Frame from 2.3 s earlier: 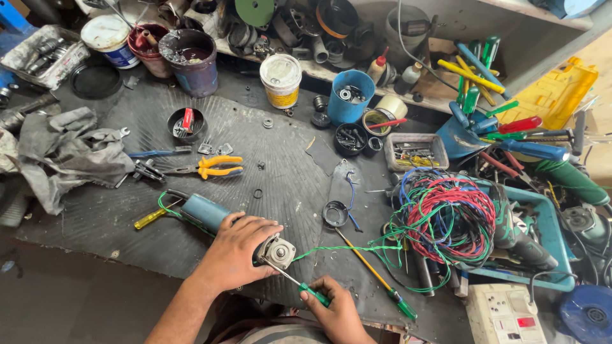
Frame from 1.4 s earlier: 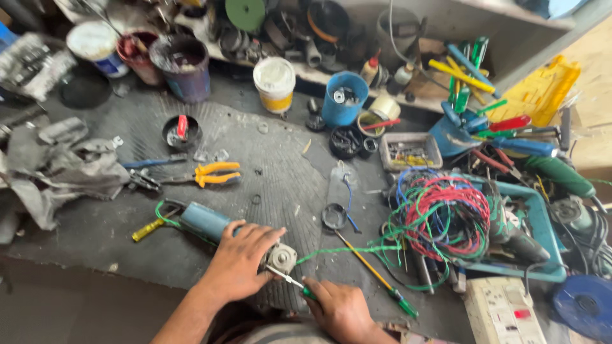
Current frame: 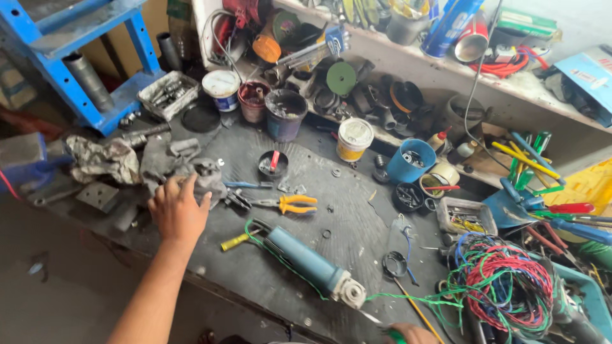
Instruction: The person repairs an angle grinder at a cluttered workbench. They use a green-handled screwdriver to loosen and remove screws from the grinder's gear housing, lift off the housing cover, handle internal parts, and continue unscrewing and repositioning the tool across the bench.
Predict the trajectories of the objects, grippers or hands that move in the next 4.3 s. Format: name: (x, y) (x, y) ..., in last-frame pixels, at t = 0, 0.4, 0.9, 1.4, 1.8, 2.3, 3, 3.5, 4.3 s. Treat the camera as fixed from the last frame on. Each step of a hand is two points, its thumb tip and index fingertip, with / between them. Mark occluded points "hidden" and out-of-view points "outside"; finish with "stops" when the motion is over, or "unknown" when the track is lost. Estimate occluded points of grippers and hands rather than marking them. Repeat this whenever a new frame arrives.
green-handled screwdriver: (388, 331) (399, 314) stops
grey cloth rag: (182, 174) (199, 234) (104, 272) (113, 261) (188, 308) (181, 294) (210, 311) (180, 297) (190, 273)
left hand: (209, 195)/(194, 176) (208, 263)/(204, 258) outside/(113, 330) outside (161, 343)/(209, 311) (188, 314)/(205, 291) (190, 289)/(194, 250) (181, 284)/(175, 240) (212, 262)/(216, 253)
right hand: (372, 327)/(381, 311) (266, 306)/(294, 283) (187, 338)/outside outside outside/(187, 343) (181, 333)/(187, 322) (231, 325)/(252, 315) (228, 302)/(237, 292) (155, 340)/(198, 300)

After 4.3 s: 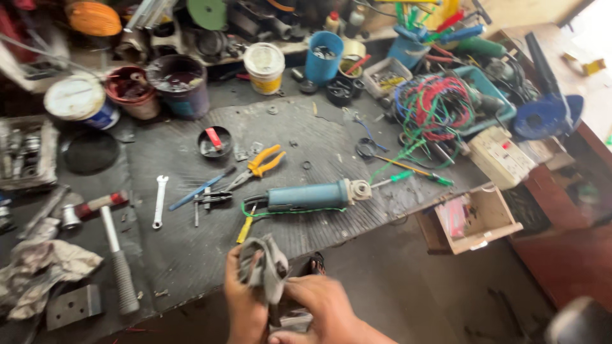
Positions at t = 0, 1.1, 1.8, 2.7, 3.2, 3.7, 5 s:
blue angle grinder: (308, 197) (308, 197) (308, 197) (321, 190) (324, 189) stops
green-handled screwdriver: (393, 179) (393, 179) (393, 179) (395, 199) (387, 199) stops
grey cloth rag: (266, 277) (300, 248) (154, 196) (164, 202) stops
left hand: (258, 257)/(252, 249) (305, 294)/(295, 253) (205, 183)/(195, 180) (375, 193)/(359, 157) (373, 194)/(359, 157) (373, 195)/(359, 159) (372, 196)/(362, 162)
right hand: (285, 338)/(283, 288) (323, 228)/(299, 232) (403, 188)/(405, 192) (411, 196)/(402, 191) (401, 195)/(393, 193) (400, 198)/(392, 196) (404, 202)/(396, 189)

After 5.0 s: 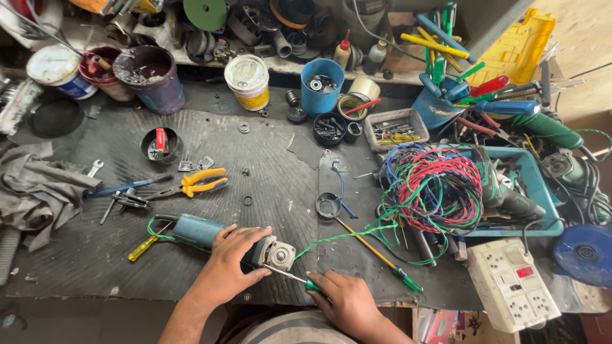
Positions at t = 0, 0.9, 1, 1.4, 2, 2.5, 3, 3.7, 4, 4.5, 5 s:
left hand: (268, 274)/(269, 229) (293, 274)/(299, 280) (293, 274)/(300, 278) (289, 276)/(301, 277) (289, 274)/(298, 271) (294, 277)/(299, 280) (292, 275)/(300, 273) (293, 273)/(298, 274) (292, 275)/(298, 269) (295, 272)/(303, 272) (294, 272)/(302, 273)
right hand: (312, 296)/(310, 275) (318, 305)/(321, 290) (323, 287)/(324, 278) (324, 301)/(319, 287) (322, 295)/(323, 281) (320, 297)/(325, 289) (322, 298)/(330, 286) (335, 287)/(333, 296) (331, 294)/(337, 288) (328, 304)/(332, 284) (331, 299)/(325, 285)

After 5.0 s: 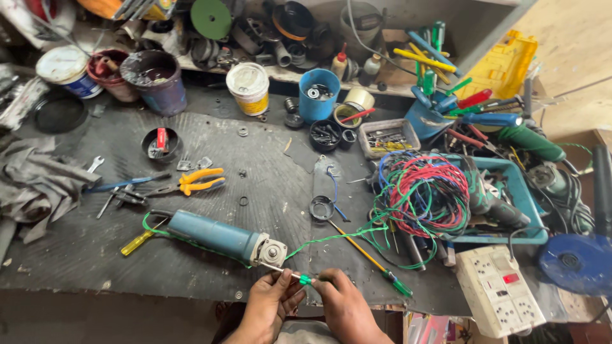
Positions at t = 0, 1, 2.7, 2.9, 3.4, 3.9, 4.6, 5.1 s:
blue angle grinder: (219, 236) (219, 236) (216, 230) (218, 218) (221, 209) (214, 222) (212, 227) (218, 228)
green-handled screwdriver: (302, 279) (301, 283) hidden hidden (263, 326) (298, 297) (296, 270) (302, 257)
left hand: (286, 270)/(294, 272) (250, 278)/(249, 263) (243, 262)/(251, 227) (249, 244)/(254, 206) (242, 235)/(263, 197) (237, 250)/(252, 226) (248, 251)/(252, 226) (261, 242)/(260, 232)
right hand: (321, 297)/(316, 282) (306, 294)/(314, 281) outside outside (258, 340)/(272, 323) (290, 305)/(304, 296) (292, 280)/(301, 268) (300, 266)/(305, 253)

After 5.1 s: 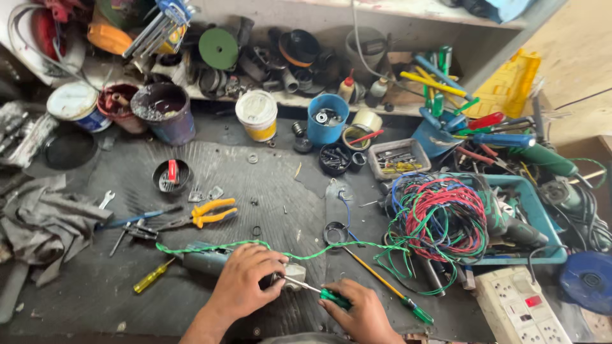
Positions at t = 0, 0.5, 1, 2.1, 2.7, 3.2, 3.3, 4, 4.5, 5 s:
blue angle grinder: (236, 267) (238, 254) (236, 245) (230, 250) (232, 243) (232, 240) (231, 243) (235, 268) (241, 269) (241, 271)
green-handled screwdriver: (322, 292) (323, 285) (322, 284) (315, 277) (311, 270) (314, 260) (317, 269) (325, 281) (329, 275) (331, 275)
left hand: (281, 281)/(280, 271) (281, 270)/(279, 261) (280, 265)/(280, 247) (270, 282)/(275, 237) (269, 273)/(274, 235) (272, 267)/(276, 229) (272, 272)/(276, 231) (301, 280)/(296, 273) (299, 278)/(306, 262) (306, 285)/(305, 269)
right hand: (321, 303)/(325, 288) (321, 293)/(323, 282) (325, 286)/(319, 294) (317, 270)/(316, 279) (310, 267)/(304, 280) (313, 271)/(312, 256) (318, 277)/(318, 268) (325, 294)/(328, 279) (337, 283)/(341, 273) (351, 287)/(354, 273)

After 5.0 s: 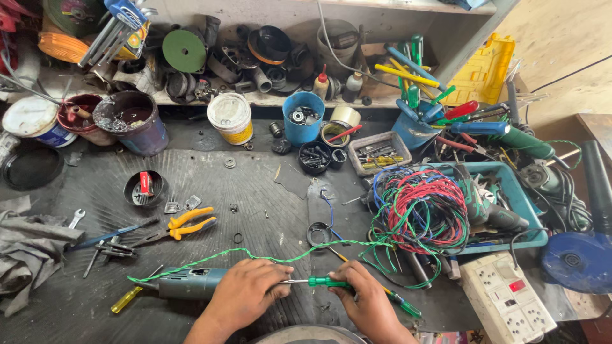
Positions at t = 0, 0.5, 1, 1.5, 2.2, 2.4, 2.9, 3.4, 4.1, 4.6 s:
blue angle grinder: (218, 285) (217, 284) (216, 286) (215, 287) (214, 287) (215, 287) (211, 290) (214, 281) (195, 275) (207, 277)
green-handled screwdriver: (312, 281) (313, 286) (312, 289) (313, 286) (310, 291) (305, 291) (327, 291) (362, 331) (295, 343) (299, 321)
left hand: (287, 293)/(285, 277) (286, 290)/(285, 277) (285, 294)/(283, 282) (287, 292)/(282, 282) (285, 295)/(278, 281) (274, 300)/(269, 283) (276, 303)/(273, 296) (258, 233)/(261, 216) (244, 317)/(263, 258) (254, 308)/(266, 263)
right hand: (333, 291)/(335, 277) (328, 300)/(332, 279) (314, 300)/(317, 278) (312, 300)/(319, 276) (298, 304)/(309, 292) (299, 296)/(307, 289) (317, 297)/(331, 289) (355, 321)/(357, 311) outside/(300, 338) (297, 334)/(300, 314)

